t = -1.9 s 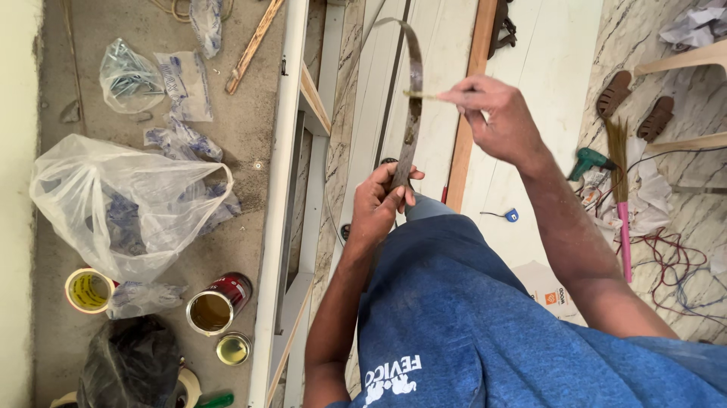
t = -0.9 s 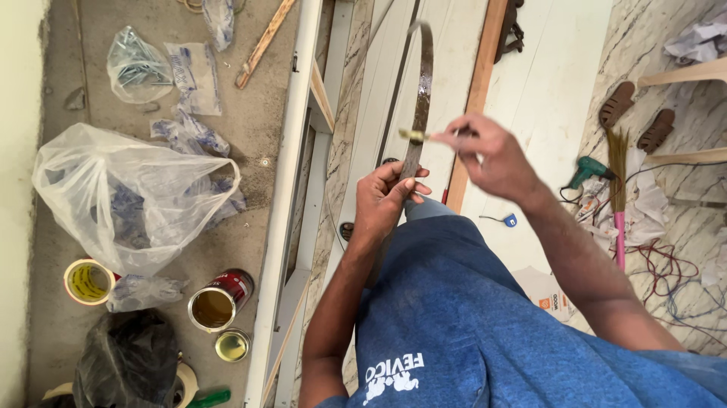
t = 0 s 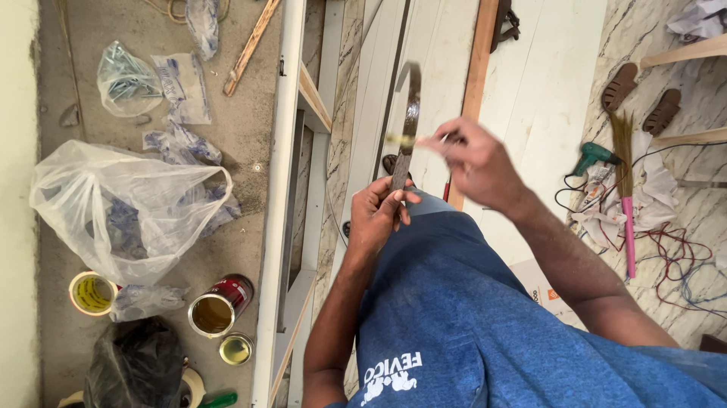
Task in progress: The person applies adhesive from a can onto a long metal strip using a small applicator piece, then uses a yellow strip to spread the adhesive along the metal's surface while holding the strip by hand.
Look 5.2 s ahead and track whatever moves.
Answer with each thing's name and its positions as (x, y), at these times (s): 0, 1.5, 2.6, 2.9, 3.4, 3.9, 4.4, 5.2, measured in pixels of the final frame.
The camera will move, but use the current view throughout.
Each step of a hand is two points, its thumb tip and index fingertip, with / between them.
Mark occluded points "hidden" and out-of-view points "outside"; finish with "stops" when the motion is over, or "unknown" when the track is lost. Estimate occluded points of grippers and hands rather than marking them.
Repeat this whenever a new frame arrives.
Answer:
long curved grey-brown strip: (410, 125) (391, 125) (411, 108) (402, 113) (407, 109) (406, 105) (413, 99) (400, 130)
small yellow-tipped applicator: (418, 142) (427, 147) (442, 169) (431, 157) (427, 123) (435, 137) (430, 115) (430, 153)
left hand: (402, 187)/(411, 181) (396, 189)/(400, 171) (404, 192)/(409, 175) (404, 192)/(411, 177) (405, 189)/(412, 174) (400, 185)/(408, 174) (407, 188)/(413, 172) (403, 200)/(405, 181)
right hand: (441, 153)/(415, 147) (454, 159)/(426, 146) (451, 170)/(442, 158) (453, 163)/(429, 157) (441, 131)/(428, 120) (453, 150)/(434, 142) (447, 126)/(431, 117) (454, 164)/(427, 154)

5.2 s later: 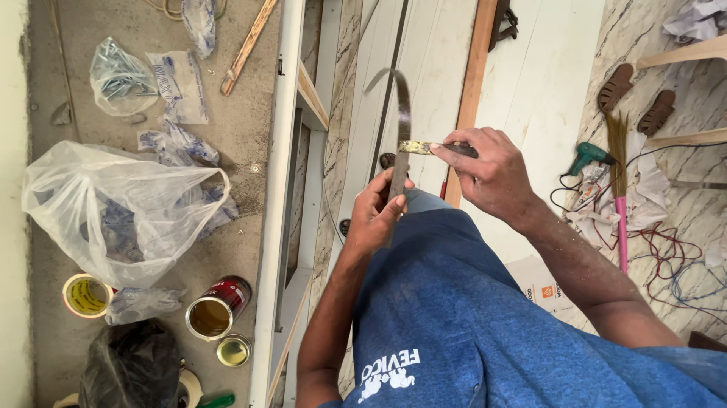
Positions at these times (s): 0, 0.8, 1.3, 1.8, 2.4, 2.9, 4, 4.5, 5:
long curved grey-brown strip: (404, 125) (426, 114) (405, 118) (400, 132) (438, 144) (447, 136) (423, 100) (421, 95) (417, 145)
small yellow-tipped applicator: (434, 148) (456, 162) (421, 138) (438, 153) (250, 239) hidden (230, 245) (215, 249) (294, 189)
left hand: (406, 196)/(407, 177) (417, 195)/(420, 178) (406, 188)/(410, 183) (414, 207)/(410, 178) (430, 184)/(434, 153) (435, 181)/(443, 155) (428, 185)/(434, 156) (427, 184)/(431, 152) (417, 174)/(417, 153)
right hand: (458, 160)/(431, 149) (462, 163)/(454, 155) (448, 150)/(422, 137) (459, 167)/(447, 145) (265, 232)/(241, 228) (210, 244)/(215, 242) (235, 243)/(238, 240) (218, 246)/(231, 249) (308, 187)/(284, 183)

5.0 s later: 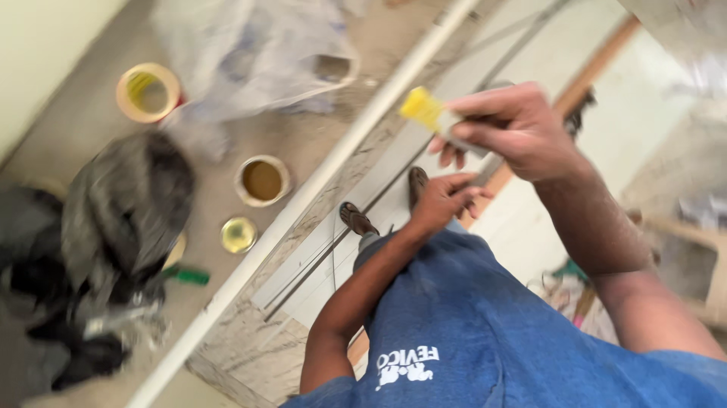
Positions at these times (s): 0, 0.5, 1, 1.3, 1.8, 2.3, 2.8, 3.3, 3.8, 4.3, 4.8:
long curved grey-brown strip: (491, 168) (529, 118) (539, 120) (537, 130) (531, 142) (534, 152) (531, 150) (533, 148) (532, 158) (513, 159) (526, 149)
small yellow-tipped applicator: (445, 122) (563, 158) (556, 166) (543, 185) (522, 204) (552, 200) (538, 205) (539, 199) (539, 210) (534, 232) (532, 239)
left hand: (478, 190)/(483, 175) (489, 195)/(498, 171) (492, 195)/(500, 173) (491, 198)/(500, 175) (491, 202)/(497, 191) (504, 205)/(512, 185) (498, 207)/(505, 194) (501, 211)/(501, 208) (500, 224)/(503, 226) (504, 131)/(515, 150) (528, 132)/(536, 149)
right hand: (459, 127)/(441, 113) (568, 176)/(569, 154) (559, 185)/(561, 160) (548, 202)/(546, 178) (532, 208)/(526, 201) (547, 211)/(552, 194) (540, 218)/(542, 194) (519, 207)/(514, 206) (515, 220)/(512, 217) (511, 242)/(507, 241) (516, 249)/(512, 237)

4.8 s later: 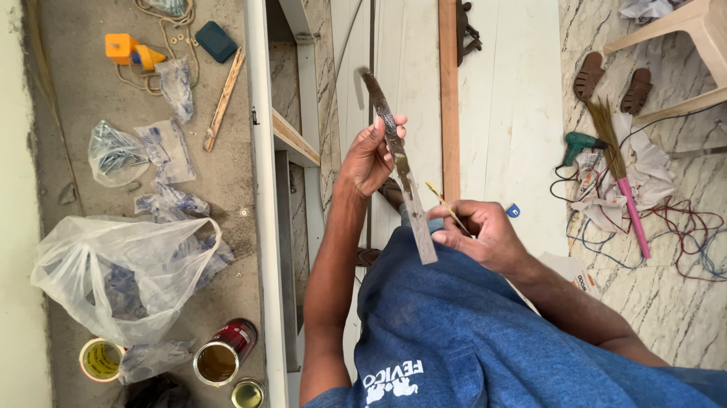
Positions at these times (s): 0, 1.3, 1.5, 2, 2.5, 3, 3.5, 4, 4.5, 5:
long curved grey-brown strip: (392, 130) (383, 133) (382, 132) (378, 135) (382, 133) (384, 140) (372, 136) (368, 137) (364, 139) (371, 133)
small yellow-tipped applicator: (449, 210) (451, 244) (438, 200) (451, 246) (404, 168) (410, 180) (412, 226) (412, 199) (411, 195) (400, 167)
left hand: (378, 119)/(402, 120) (370, 124)/(397, 125) (370, 131)/(397, 131) (365, 133)/(393, 131) (369, 135)/(398, 134) (373, 137)/(400, 136) (360, 133)/(387, 129) (355, 136)/(385, 130) (349, 137)/(380, 132) (358, 133)/(387, 129)
right hand: (439, 233)/(433, 220) (459, 243)/(437, 237) (447, 203)/(455, 218) (460, 242)/(468, 259) (424, 171)/(398, 168) (440, 183)/(405, 177) (439, 219)/(407, 224) (438, 197)/(404, 201) (429, 187)/(395, 190) (429, 174)/(400, 172)

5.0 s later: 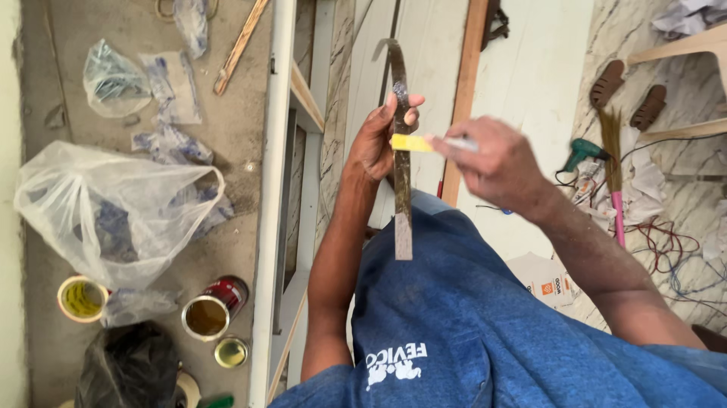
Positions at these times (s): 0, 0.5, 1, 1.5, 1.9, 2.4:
long curved grey-brown strip: (401, 102) (404, 103) (397, 108) (376, 96) (391, 97) (395, 102)
small yellow-tipped applicator: (433, 144) (438, 148) (430, 198) (423, 228) (471, 213) (439, 230)
left hand: (388, 99)/(419, 101) (394, 104)/(418, 107) (380, 92)/(405, 97) (355, 76)/(378, 81) (373, 80)/(398, 87) (377, 80)/(401, 88)
right hand: (461, 158)/(432, 149) (458, 152)/(428, 146) (458, 195)/(424, 196) (452, 224)/(411, 224) (486, 213)/(461, 215) (449, 224)/(421, 233)

